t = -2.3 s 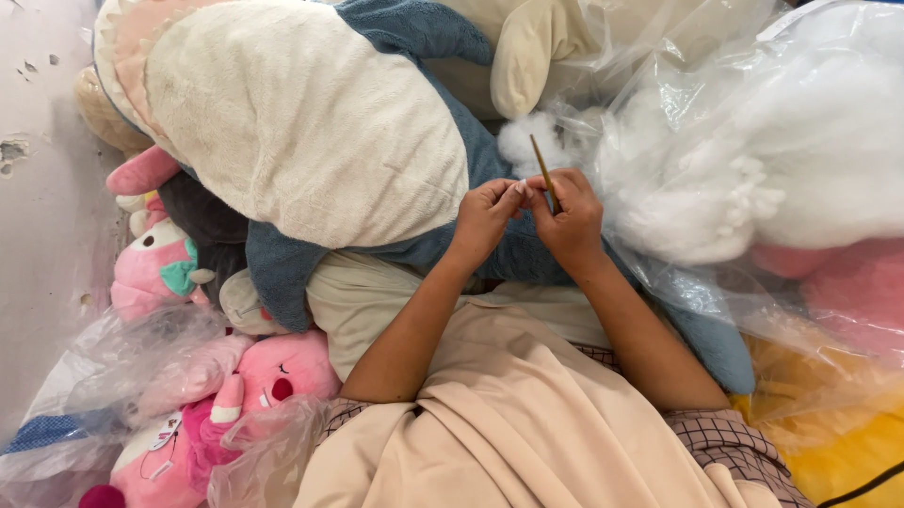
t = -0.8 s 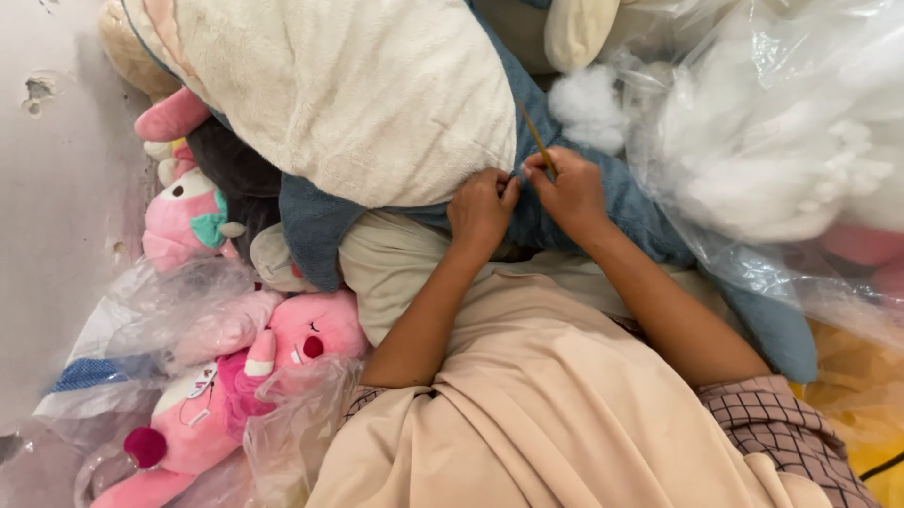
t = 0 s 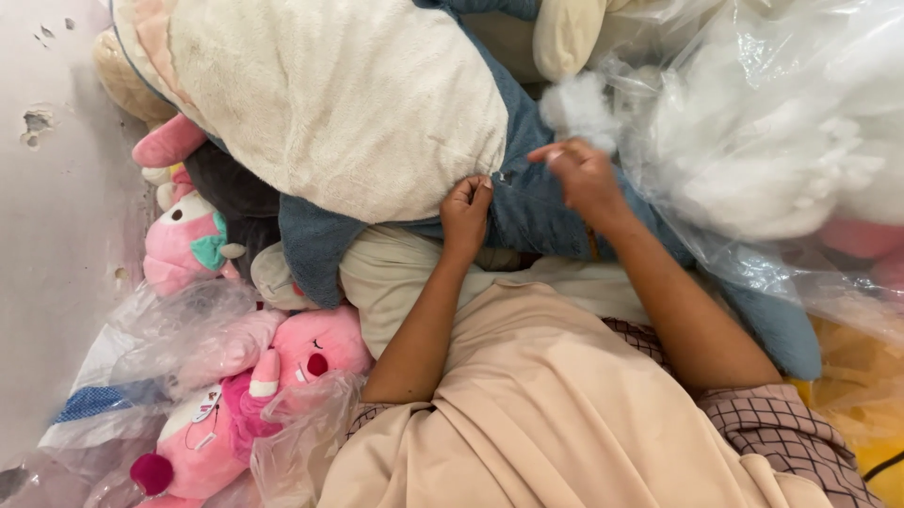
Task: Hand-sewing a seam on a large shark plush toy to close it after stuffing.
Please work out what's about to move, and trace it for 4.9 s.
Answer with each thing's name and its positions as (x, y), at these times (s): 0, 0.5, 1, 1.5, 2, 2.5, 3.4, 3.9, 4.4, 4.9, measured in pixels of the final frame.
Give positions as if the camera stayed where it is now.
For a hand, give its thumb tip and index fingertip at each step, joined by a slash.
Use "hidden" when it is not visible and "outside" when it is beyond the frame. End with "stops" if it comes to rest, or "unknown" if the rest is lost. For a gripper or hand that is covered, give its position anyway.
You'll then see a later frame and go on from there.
thin golden stuffing stick: (579, 198) (582, 170) (554, 192) (574, 167) (548, 198) (643, 130) (623, 164) (641, 154) (620, 155) (610, 156)
left hand: (485, 184)/(494, 186) (484, 187)/(492, 189) (488, 187)/(495, 191) (488, 186)/(496, 188) (489, 187)/(496, 189) (493, 189)/(498, 192) (577, 139)/(581, 136) (591, 139)/(584, 104) (566, 138)/(567, 140) (558, 153)/(561, 162)
right hand: (551, 157)/(533, 160) (563, 160)/(549, 173) (521, 187)/(520, 188) (549, 164)/(544, 168) (513, 196)/(512, 190) (642, 106)/(611, 122) (603, 137)/(602, 139) (612, 128)/(615, 129) (586, 153)/(588, 117) (583, 151)/(583, 150)

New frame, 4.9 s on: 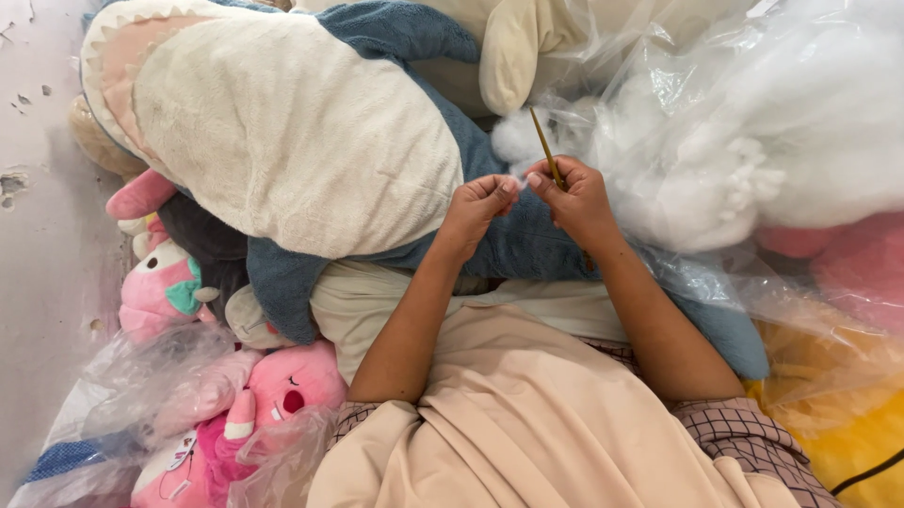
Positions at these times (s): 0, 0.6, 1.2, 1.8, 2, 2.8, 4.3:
thin golden stuffing stick: (559, 181) (552, 180) (534, 196) (562, 191) (564, 198) (549, 197) (510, 204)
small tuft of white stuffing: (518, 182) (524, 194) (510, 189) (523, 195) (526, 202) (518, 192) (495, 213)
left hand: (512, 181)/(517, 188) (527, 196)/(527, 207) (505, 182)/(520, 192) (521, 187)/(523, 181) (526, 195)/(520, 180) (512, 187)/(521, 199) (484, 229)/(498, 218)
right hand: (534, 177)/(535, 176) (524, 188)/(529, 184) (518, 192)/(521, 188) (531, 194)/(533, 187) (531, 200)/(529, 185) (524, 195)/(521, 186) (504, 215)/(507, 212)

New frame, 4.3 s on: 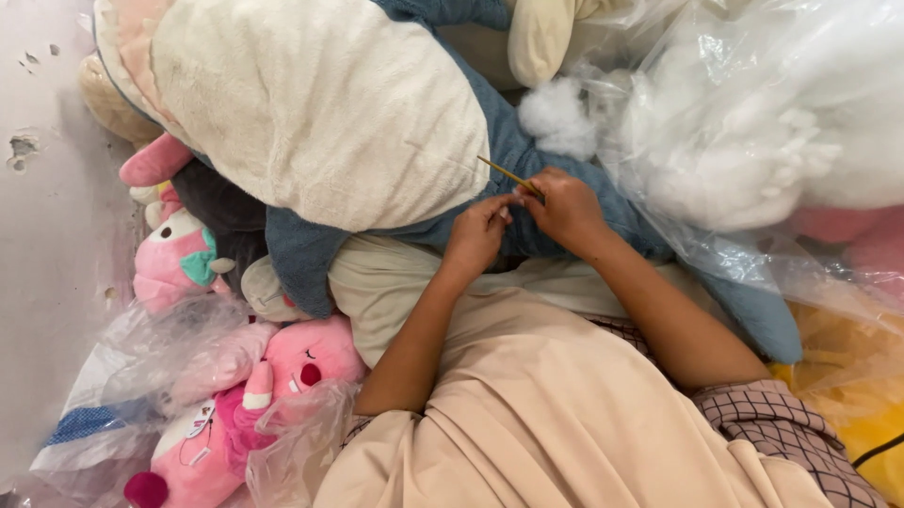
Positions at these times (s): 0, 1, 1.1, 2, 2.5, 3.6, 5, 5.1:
thin golden stuffing stick: (530, 186) (568, 172) (589, 158) (540, 196) (579, 144) (611, 162) (598, 158) (591, 163)
small tuft of white stuffing: (514, 195) (490, 183) (490, 183) hidden hidden hidden hidden hidden
small tuft of white stuffing: hidden hidden hidden hidden hidden (571, 155) (486, 186) (486, 186)
left hand: (502, 211)/(517, 201) (478, 189)/(483, 193) (479, 190)/(483, 193) (481, 192)/(487, 196) (512, 185)/(505, 175) (541, 180)/(531, 147) (469, 194)/(475, 199) (469, 194)/(474, 199)
right hand: (523, 197)/(526, 194) (550, 150)/(533, 150) (581, 128)/(553, 141) (511, 195)/(509, 192) (561, 159)/(571, 150) (581, 152)/(582, 150) (589, 145)/(561, 155) (580, 149)/(555, 160)

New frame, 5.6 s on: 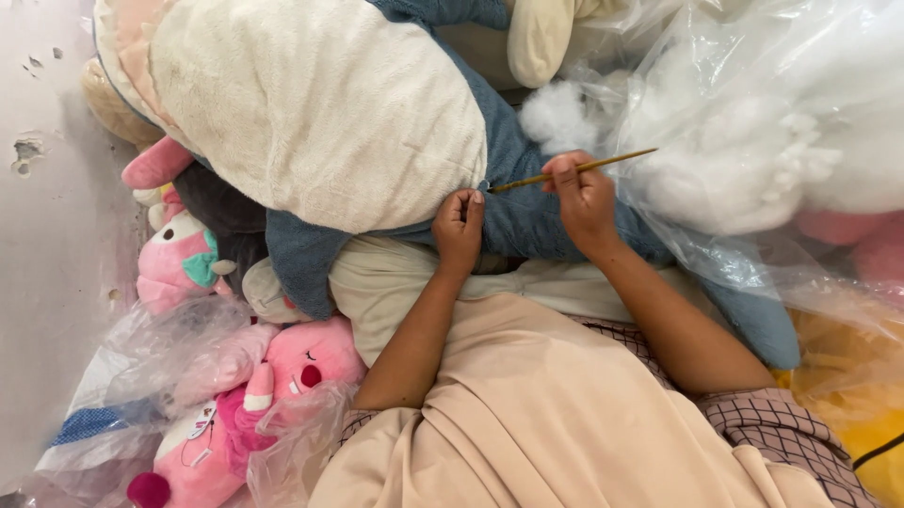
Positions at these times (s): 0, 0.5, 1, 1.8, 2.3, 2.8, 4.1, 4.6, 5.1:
thin golden stuffing stick: (573, 169) (533, 203) (526, 214) (602, 121) (603, 136) (637, 158) (496, 186) (596, 157) (541, 187)
small tuft of white stuffing: hidden hidden hidden hidden hidden (610, 132) (485, 187) stops
left hand: (475, 193)/(480, 199) (485, 198)/(488, 202) (488, 199)/(487, 201) (485, 198)/(483, 200) (561, 164)/(562, 141) (577, 138)/(581, 133) (471, 192)/(479, 196) stops
right hand: (560, 157)/(542, 172) (505, 202)/(506, 198) (495, 199)/(498, 200) (584, 137)/(597, 125) (589, 148)/(591, 149) (612, 131)/(615, 133) (504, 207)/(502, 145) (584, 148)/(553, 160) (511, 183)/(503, 182)

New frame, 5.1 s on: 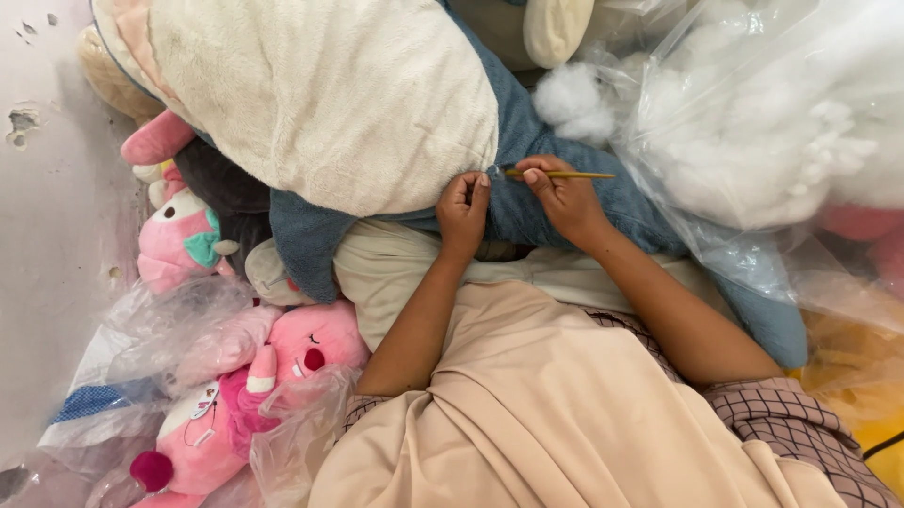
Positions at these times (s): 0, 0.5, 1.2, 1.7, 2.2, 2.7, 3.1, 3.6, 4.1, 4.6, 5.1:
thin golden stuffing stick: (557, 174) (604, 165) (563, 171) (559, 176) (556, 179) (606, 147) (607, 127) (632, 127) (647, 142) (617, 134) (623, 130)
left hand: (482, 177)/(490, 182) (481, 177)/(488, 181) (485, 180)/(491, 184) (492, 181)/(495, 186) (493, 183)/(494, 187) (492, 182)/(493, 186) (492, 183)/(492, 185) (565, 148)/(557, 116) (587, 118)/(586, 114) (585, 125)/(590, 132) (574, 120)/(578, 90)
right hand: (526, 168)/(517, 168) (597, 144)/(573, 166) (536, 163)/(530, 171) (532, 171)/(535, 177) (529, 173)/(526, 176) (591, 133)/(571, 153) (592, 142)/(608, 121) (616, 129)/(612, 130) (626, 123)/(624, 117) (590, 135)/(597, 128) (605, 126)/(610, 144)

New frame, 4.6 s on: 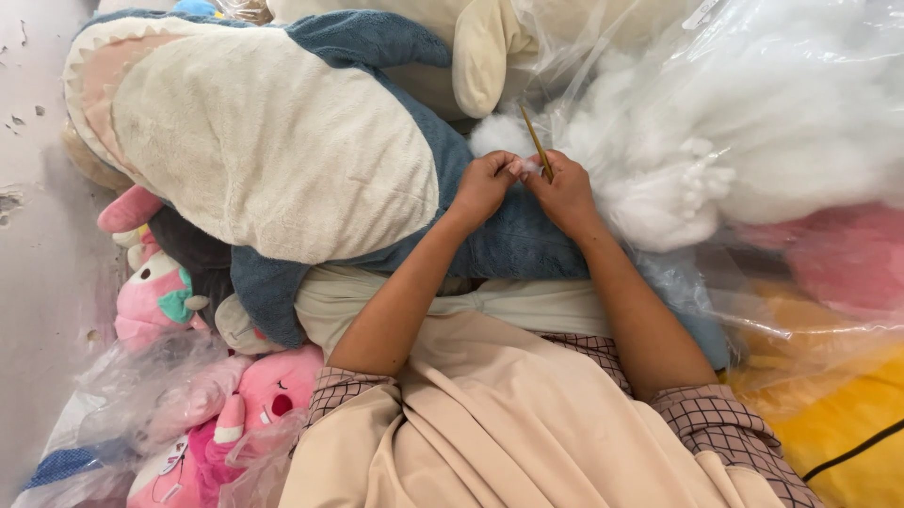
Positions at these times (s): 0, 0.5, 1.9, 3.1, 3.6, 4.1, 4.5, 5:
thin golden stuffing stick: (548, 171) (554, 166) (502, 199) (502, 232) (469, 208) (516, 190) (501, 203) (482, 212)
small tuft of white stuffing: (525, 167) (526, 165) (467, 213) (469, 226) (447, 218) (439, 218) stops
left hand: (519, 165)/(525, 170) (505, 162)/(505, 136) (458, 216)/(471, 204) (467, 230)/(458, 212) (445, 224)/(441, 226) (434, 221)/(437, 223) stops
right hand: (524, 173)/(530, 167) (537, 164)/(544, 180) (472, 205)/(477, 199) (469, 225)/(472, 216) (458, 220)/(456, 216) (501, 176)/(485, 182) (480, 201)/(477, 203) (459, 215)/(461, 215)

